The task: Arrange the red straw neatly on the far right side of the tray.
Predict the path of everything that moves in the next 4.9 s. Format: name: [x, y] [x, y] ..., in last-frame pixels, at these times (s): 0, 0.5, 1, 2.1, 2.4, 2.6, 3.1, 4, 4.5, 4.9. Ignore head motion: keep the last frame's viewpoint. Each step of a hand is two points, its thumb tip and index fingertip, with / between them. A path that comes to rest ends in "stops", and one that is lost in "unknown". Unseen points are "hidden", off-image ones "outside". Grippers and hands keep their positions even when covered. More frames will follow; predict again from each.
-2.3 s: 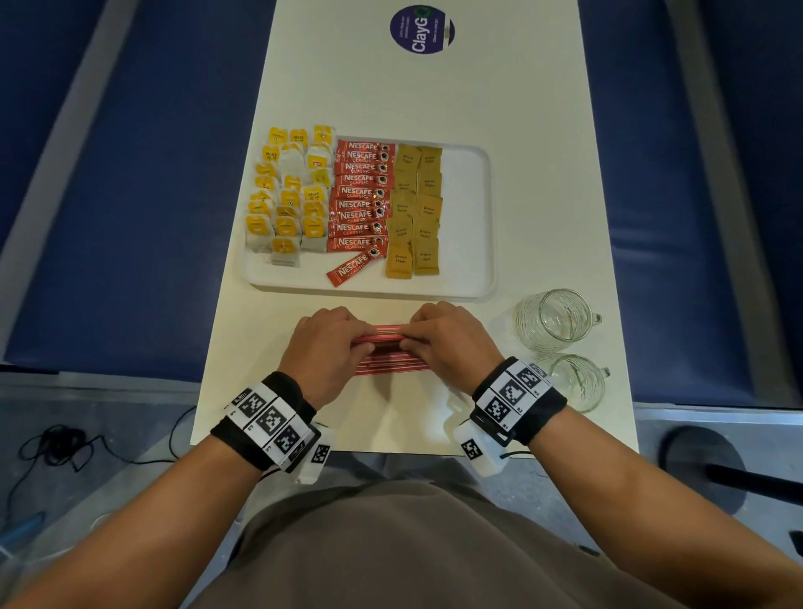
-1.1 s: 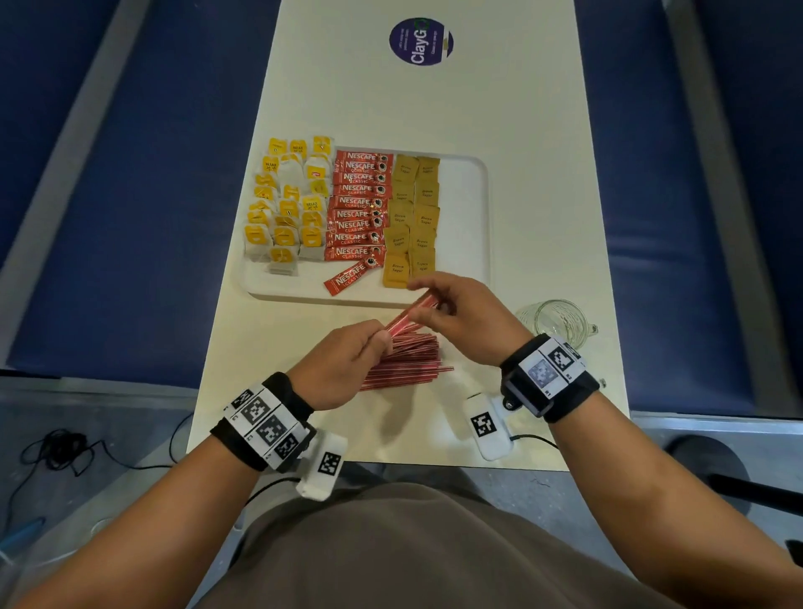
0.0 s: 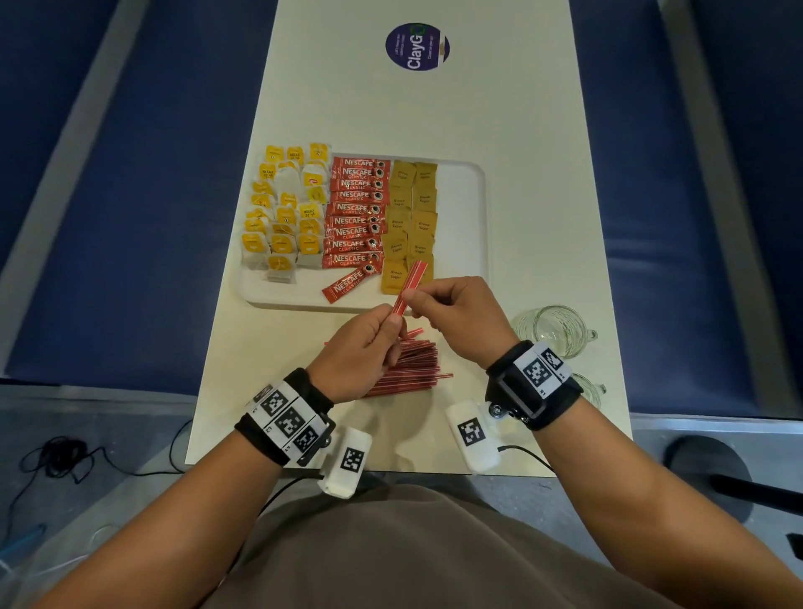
small bunch of red straws: [401, 301] [401, 275] [402, 260] [444, 200] stops
red Nescafe sachet: [351, 281] [351, 281] hidden [355, 272] stops
left hand: [398, 315]/[403, 340] [401, 290]/[402, 315] [403, 272]/[401, 289] [358, 286]/[348, 270] [353, 277]/[348, 269] [348, 270]/[347, 264] [345, 271]/[348, 264] [344, 269]/[352, 267] [346, 272]/[356, 261] [360, 284]/[362, 270]
right hand: [409, 290]/[405, 301] [396, 263]/[406, 286] [398, 238]/[411, 260] [441, 181]/[456, 197] [442, 183]/[453, 190] [439, 184]/[449, 192] [436, 179]/[451, 186] [463, 210]/[462, 217] [439, 207]/[452, 224] [415, 272]/[421, 279]

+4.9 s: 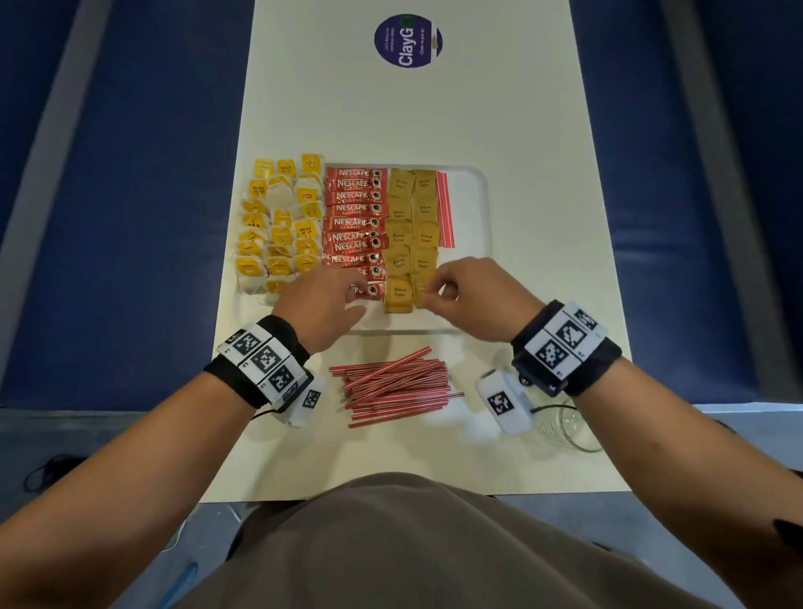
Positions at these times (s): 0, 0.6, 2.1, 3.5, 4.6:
small bunch of red straws: hidden hidden [422, 405] [416, 393] [429, 369]
left hand: [364, 306]/[365, 290] [397, 392]/[395, 361] [392, 373]/[397, 386] [385, 354]/[404, 370] [405, 341]/[412, 364]
right hand: [422, 295]/[428, 300] [418, 387]/[408, 359] [421, 360]/[416, 370] [422, 328]/[409, 310] [423, 305]/[424, 334]

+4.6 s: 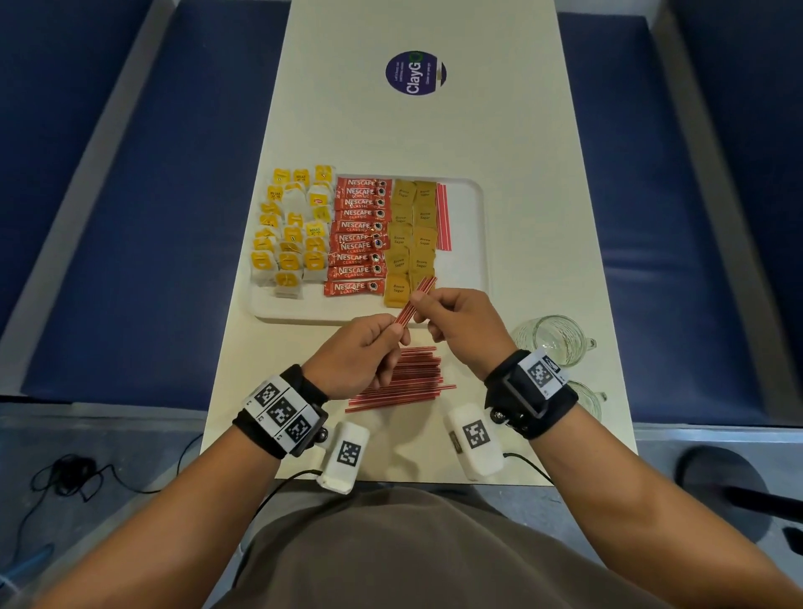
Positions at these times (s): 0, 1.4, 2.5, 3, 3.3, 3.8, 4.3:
small bunch of red straws: [406, 314] [458, 209] [452, 215] [451, 207] stops
left hand: [399, 325]/[405, 347] [404, 385]/[408, 347] [402, 378]/[403, 351] [394, 375]/[400, 350] [392, 369]/[399, 352] [387, 364]/[388, 356] [384, 356]/[380, 367]
right hand: [416, 292]/[417, 320] [459, 188]/[463, 203] [452, 195]/[468, 193] [414, 233]/[416, 234] [407, 332]/[405, 317] [417, 359]/[414, 356] [416, 347]/[410, 354]

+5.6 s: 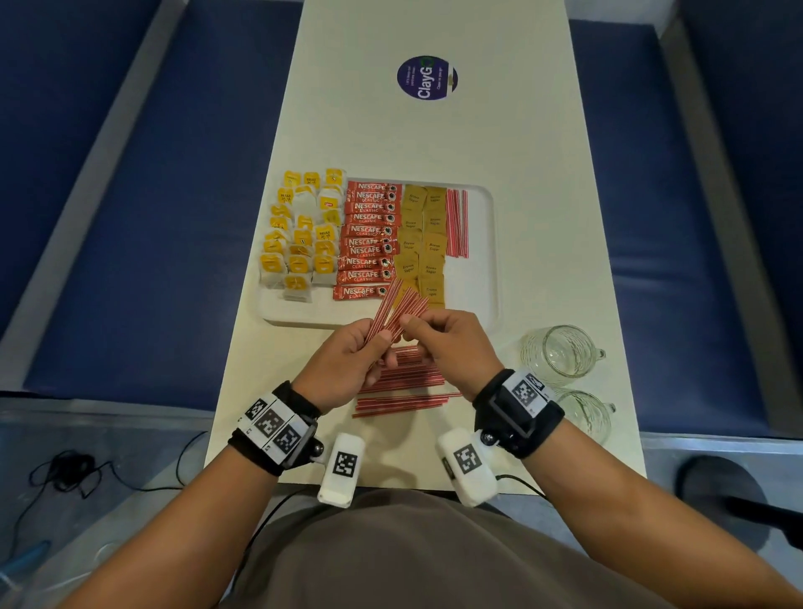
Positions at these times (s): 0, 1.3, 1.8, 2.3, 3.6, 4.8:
handful of red straws: [394, 316] [383, 272] [387, 261] [391, 275] [407, 274] [364, 258]
left hand: [387, 330]/[398, 340] [381, 283]/[391, 294] [385, 270]/[397, 283] [387, 278]/[404, 284] [405, 276]/[421, 277] [367, 265]/[380, 269]
right hand: [405, 316]/[409, 340] [481, 197]/[486, 211] [468, 202]/[482, 202] [437, 205]/[450, 233] [421, 255]/[423, 277] [478, 211]/[488, 211]

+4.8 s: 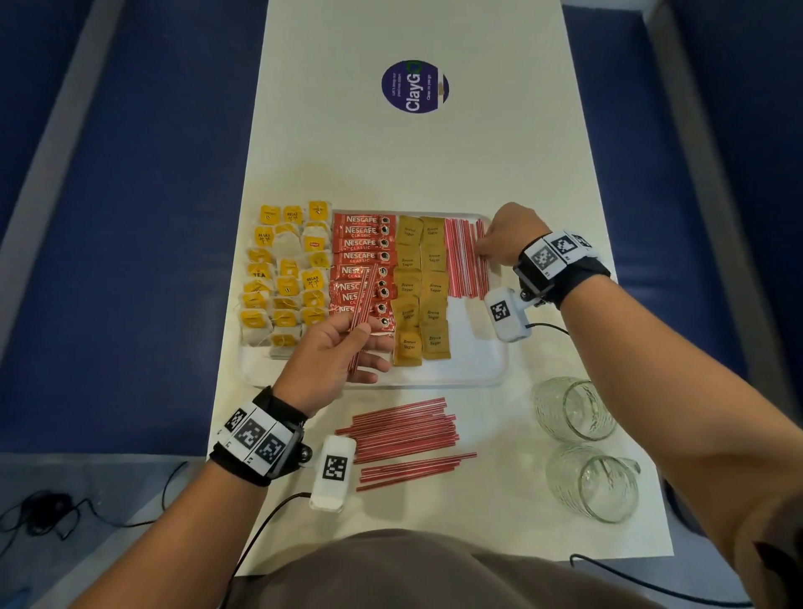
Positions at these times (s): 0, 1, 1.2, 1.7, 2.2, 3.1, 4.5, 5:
handful of red straws: [361, 316] [390, 333] [402, 335] [417, 342] [419, 337] [494, 251] [496, 264] [492, 263]
left hand: [366, 325]/[381, 328] [388, 334]/[407, 343] [399, 338]/[416, 350] [407, 336]/[430, 364] [412, 346]/[424, 370] [428, 418]/[426, 392] [477, 299]/[471, 268] [490, 301]/[488, 266]
right hand: [481, 245]/[493, 246] [422, 285]/[428, 310] [407, 310]/[413, 336] [415, 316]/[425, 348] [422, 317]/[423, 339] [485, 237]/[495, 253] [498, 289]/[503, 277] [509, 295]/[493, 300]

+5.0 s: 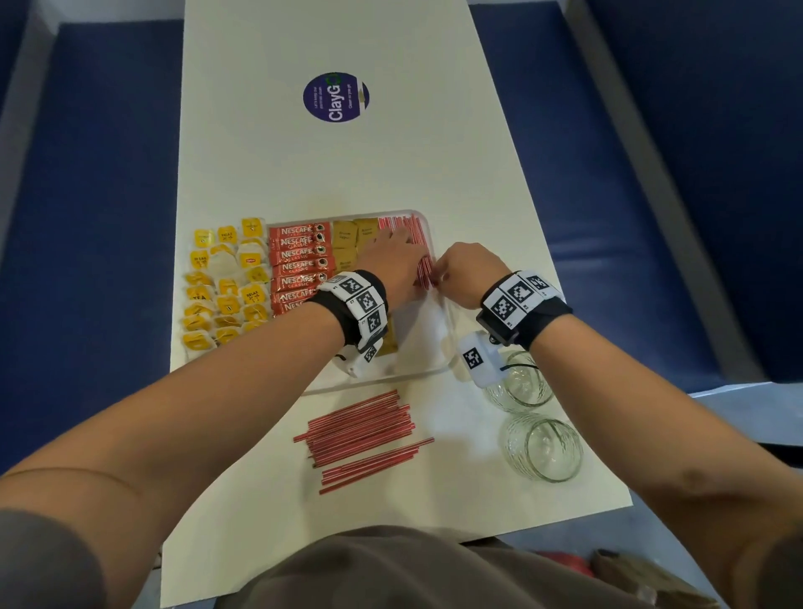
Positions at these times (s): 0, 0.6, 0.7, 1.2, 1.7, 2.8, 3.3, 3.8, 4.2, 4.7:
left hand: [428, 290]/[423, 258] [423, 284]/[413, 251] [414, 283]/[402, 248] [399, 281]/[392, 250] [396, 283]/[391, 254] [376, 292]/[382, 272] [351, 423]/[351, 388] [355, 487]/[351, 410] [345, 436]/[354, 421] [339, 424]/[353, 416]
right hand: [446, 282]/[433, 289] [442, 266]/[427, 263] [443, 262]/[426, 251] [435, 266]/[418, 255] [425, 271]/[414, 268] [415, 280]/[410, 252] [380, 413]/[366, 367] [385, 484]/[370, 412] [379, 435]/[379, 426] [364, 417]/[369, 418]

